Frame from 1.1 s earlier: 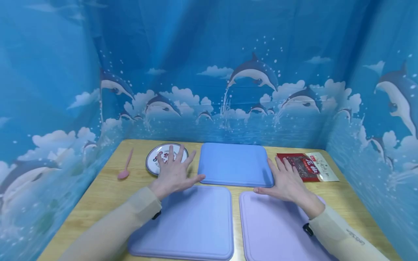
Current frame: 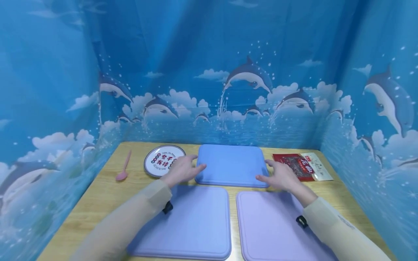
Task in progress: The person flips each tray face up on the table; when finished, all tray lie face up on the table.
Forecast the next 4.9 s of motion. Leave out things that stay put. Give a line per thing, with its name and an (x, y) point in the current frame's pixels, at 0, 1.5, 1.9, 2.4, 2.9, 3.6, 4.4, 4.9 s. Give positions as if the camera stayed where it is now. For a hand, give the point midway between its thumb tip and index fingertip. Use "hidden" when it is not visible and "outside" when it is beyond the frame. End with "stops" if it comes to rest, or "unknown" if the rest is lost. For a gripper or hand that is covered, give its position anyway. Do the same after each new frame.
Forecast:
blue plastic tray: (232, 165) (232, 165) (231, 165) (231, 163) (232, 161) (233, 156) (234, 150) (236, 148)
left hand: (201, 160) (204, 165) (200, 160) (197, 157) (198, 153) (202, 144) (208, 130) (214, 121)
right hand: (261, 169) (260, 172) (259, 173) (259, 173) (260, 172) (260, 171) (258, 170) (252, 156)

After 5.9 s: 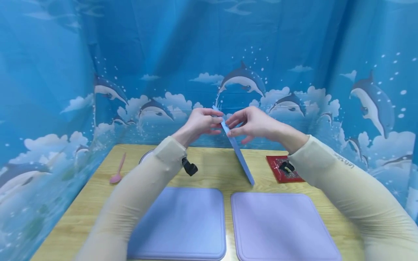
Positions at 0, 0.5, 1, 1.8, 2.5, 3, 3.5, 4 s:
blue plastic tray: (239, 153) (242, 149) (245, 147) (259, 137) (255, 138) (244, 142) (231, 161) (229, 165)
left hand: (223, 117) (229, 113) (232, 112) (219, 136) (215, 150) (204, 143) (198, 152) (196, 157)
right hand: (226, 130) (229, 128) (235, 129) (274, 113) (287, 120) (280, 140) (265, 172) (260, 175)

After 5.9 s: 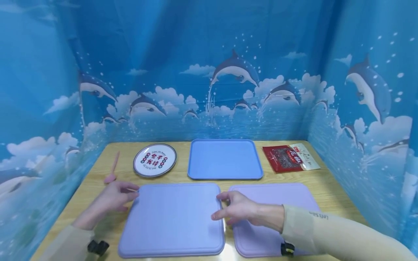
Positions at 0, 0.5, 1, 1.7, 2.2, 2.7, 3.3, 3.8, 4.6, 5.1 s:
periwinkle plastic tray: (176, 218) (175, 218) (171, 216) (170, 206) (177, 198) (186, 197) (204, 195) (216, 191) (220, 189) (219, 177)
left hand: (137, 191) (135, 188) (130, 183) (135, 159) (151, 144) (167, 137) (193, 132) (212, 129) (224, 127) (198, 133)
right hand: (214, 209) (214, 212) (212, 210) (209, 206) (207, 207) (208, 201) (208, 155) (210, 155) (227, 155) (233, 143)

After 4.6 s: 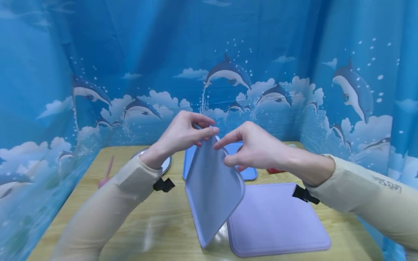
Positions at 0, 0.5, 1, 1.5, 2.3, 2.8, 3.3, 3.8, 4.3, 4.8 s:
periwinkle plastic tray: (213, 188) (203, 176) (206, 176) (209, 167) (187, 178) (169, 205) (162, 214) (162, 215) (162, 216) (155, 205)
left hand: (217, 128) (192, 135) (174, 168) (173, 175) (145, 164) (133, 178) (129, 189) (128, 192) (128, 190) (177, 184)
right hand: (219, 155) (225, 143) (238, 135) (242, 133) (229, 161) (214, 204) (207, 216) (206, 216) (208, 212) (233, 192)

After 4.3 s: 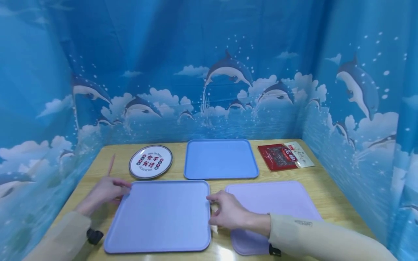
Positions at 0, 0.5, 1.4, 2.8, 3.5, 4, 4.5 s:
periwinkle plastic tray: (163, 215) (139, 202) stops
lilac plastic tray: (272, 206) (272, 206) (272, 206) (267, 212) (266, 202) (267, 198) (268, 193)
left hand: (129, 188) (178, 183) (230, 198) (229, 191) (233, 169) (238, 158) (247, 148)
right hand: (209, 211) (234, 191) (301, 201) (305, 204) (303, 201) (301, 197) (299, 195)

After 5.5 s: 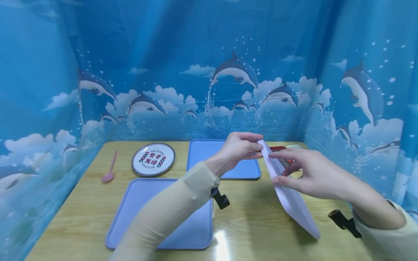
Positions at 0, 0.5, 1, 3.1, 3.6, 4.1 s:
lilac plastic tray: (289, 196) (294, 203) (302, 203) (324, 177) (326, 180) (316, 173)
left hand: (264, 142) (265, 142) (270, 144) (272, 192) (269, 191) (252, 175)
right hand: (270, 167) (261, 174) (274, 180) (356, 145) (363, 142) unknown

